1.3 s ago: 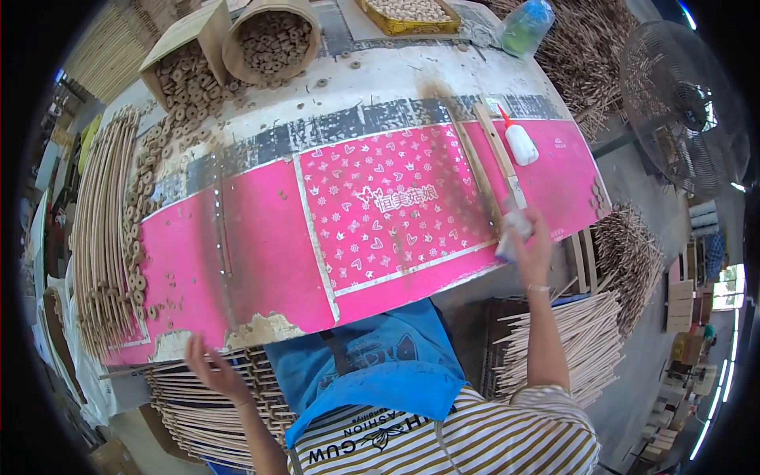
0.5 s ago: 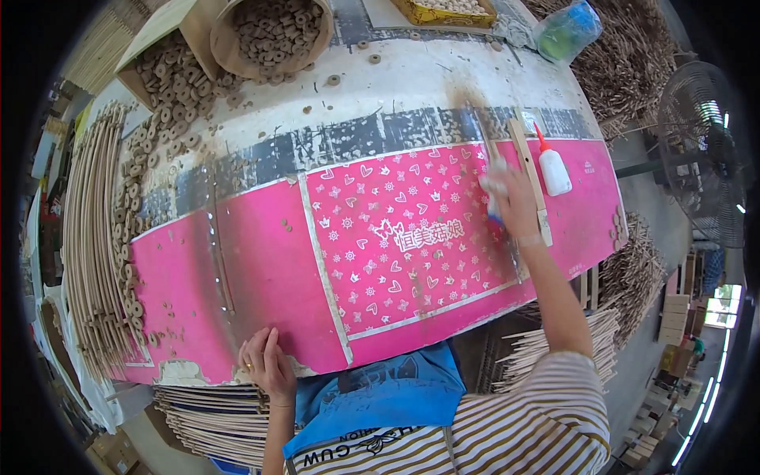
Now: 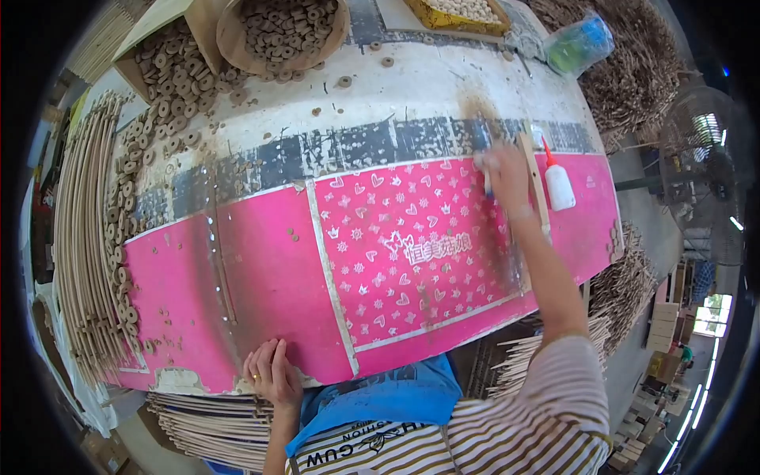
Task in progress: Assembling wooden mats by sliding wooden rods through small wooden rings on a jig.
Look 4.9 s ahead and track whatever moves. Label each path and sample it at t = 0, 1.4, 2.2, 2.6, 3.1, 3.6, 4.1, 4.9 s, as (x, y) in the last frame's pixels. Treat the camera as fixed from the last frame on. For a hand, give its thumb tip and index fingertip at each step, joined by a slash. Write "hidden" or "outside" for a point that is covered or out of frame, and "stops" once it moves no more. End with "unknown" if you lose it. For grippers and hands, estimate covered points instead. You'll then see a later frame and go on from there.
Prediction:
white work glove with blue cuff: (484, 169) (222, 161) (222, 164) (248, 363) (269, 312) (499, 260) (470, 176) (537, 280)
left hand: (281, 358)/(279, 342) (201, 356)/(189, 345) (200, 356)/(188, 343) (199, 359)/(189, 346) (191, 356)/(183, 343) (236, 348)/(227, 331) (224, 352)/(209, 333) (307, 268)/(309, 240)
right hand: (487, 165)/(485, 157) (215, 150)/(216, 141) (217, 153)/(217, 144) (236, 345)/(237, 338) (268, 317)/(267, 313) (501, 251)/(504, 245) (471, 167)/(476, 160) (538, 271)/(549, 266)

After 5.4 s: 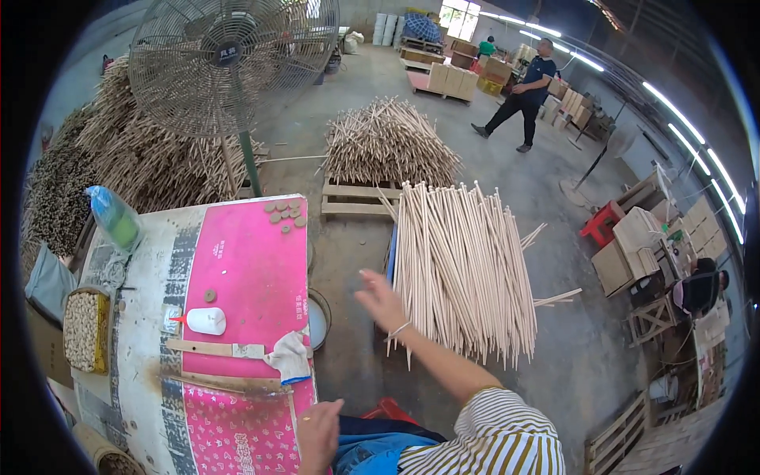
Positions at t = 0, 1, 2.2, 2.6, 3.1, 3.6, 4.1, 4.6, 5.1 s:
bundle of long wooden rods: hidden hidden (437, 267) (444, 268) (456, 253) (474, 218) (327, 265) (247, 351) (260, 376)
left hand: (336, 420)/(337, 403) (350, 425)/(353, 408) (351, 427)/(354, 411) (355, 421)/(358, 406) (353, 423)/(356, 406) (358, 400)/(341, 369) (362, 402)/(255, 313) (299, 464)/(222, 421) (299, 463)/(241, 427)
right hand: (362, 297)/(369, 275) (419, 297)/(457, 283) (435, 296)/(447, 284) (442, 290)/(450, 278) (448, 277)/(447, 274) (443, 281)/(442, 254) (297, 424)/(284, 381) outside/(260, 468) outside

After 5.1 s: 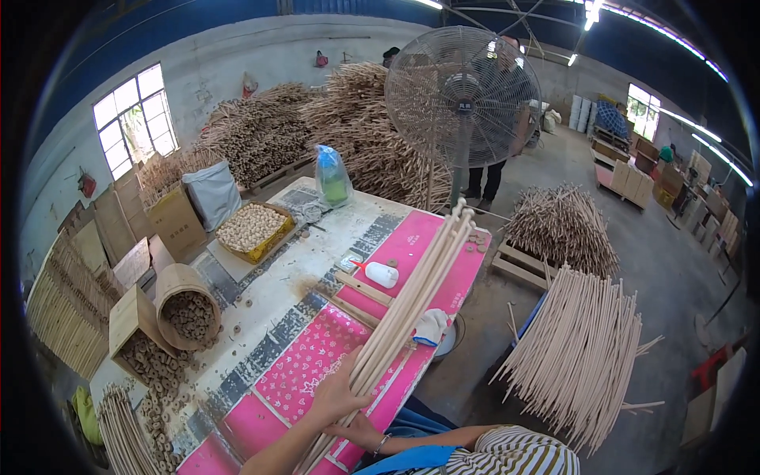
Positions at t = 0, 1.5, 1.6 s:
bundle of long wooden rods: (398, 323) (336, 398) (335, 400)
left hand: (371, 398)/(354, 345) (302, 468)/(290, 426) (301, 469)/(290, 427)
right hand: (321, 428)/(324, 403) (361, 429)/(344, 423) (361, 422)/(345, 414)

